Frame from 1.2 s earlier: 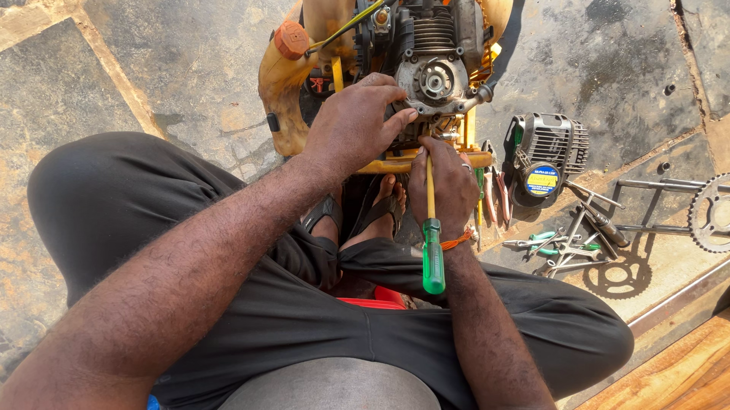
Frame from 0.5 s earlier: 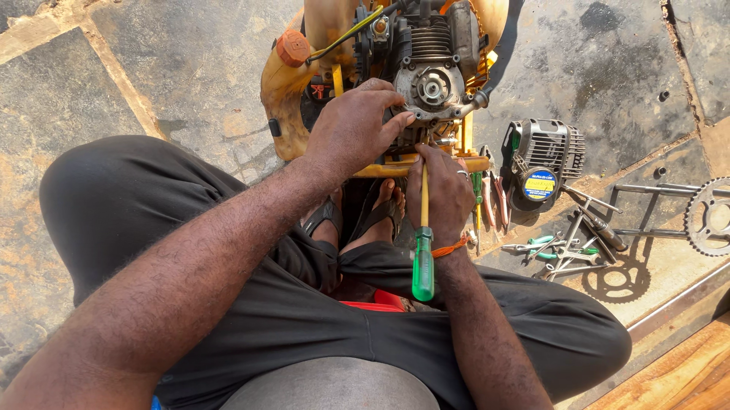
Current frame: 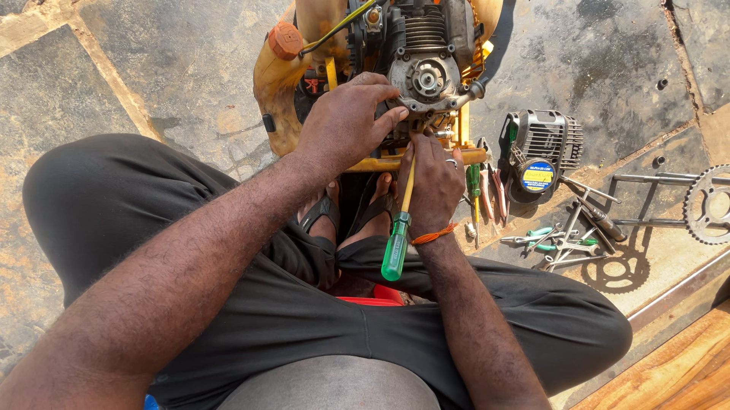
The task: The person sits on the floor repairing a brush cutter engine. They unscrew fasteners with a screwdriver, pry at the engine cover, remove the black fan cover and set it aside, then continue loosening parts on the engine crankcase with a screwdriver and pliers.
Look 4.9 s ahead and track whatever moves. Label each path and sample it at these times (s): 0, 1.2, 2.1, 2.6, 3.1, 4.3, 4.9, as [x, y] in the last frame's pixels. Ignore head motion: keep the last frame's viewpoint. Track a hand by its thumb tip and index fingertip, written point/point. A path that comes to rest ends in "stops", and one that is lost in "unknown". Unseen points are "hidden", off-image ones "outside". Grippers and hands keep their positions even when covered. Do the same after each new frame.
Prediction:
long green-handled screwdriver: [404, 212] [409, 216] [423, 210] [595, 233] [480, 200] [453, 216] [453, 216]
small metal bolt: hidden hidden hidden [524, 124] hidden [452, 186] [609, 179]
left hand: [404, 113]/[394, 92] [404, 117]/[395, 92] [405, 113]/[393, 93] [414, 113]/[405, 62] [411, 113]/[408, 51] [420, 123]/[413, 64] [416, 117]/[407, 63]
right hand: [411, 143]/[416, 134] [412, 146]/[415, 137] [419, 144]/[420, 134] [566, 140]/[533, 142] [472, 172]/[469, 184] [443, 172]/[446, 181] [642, 200]/[638, 182]

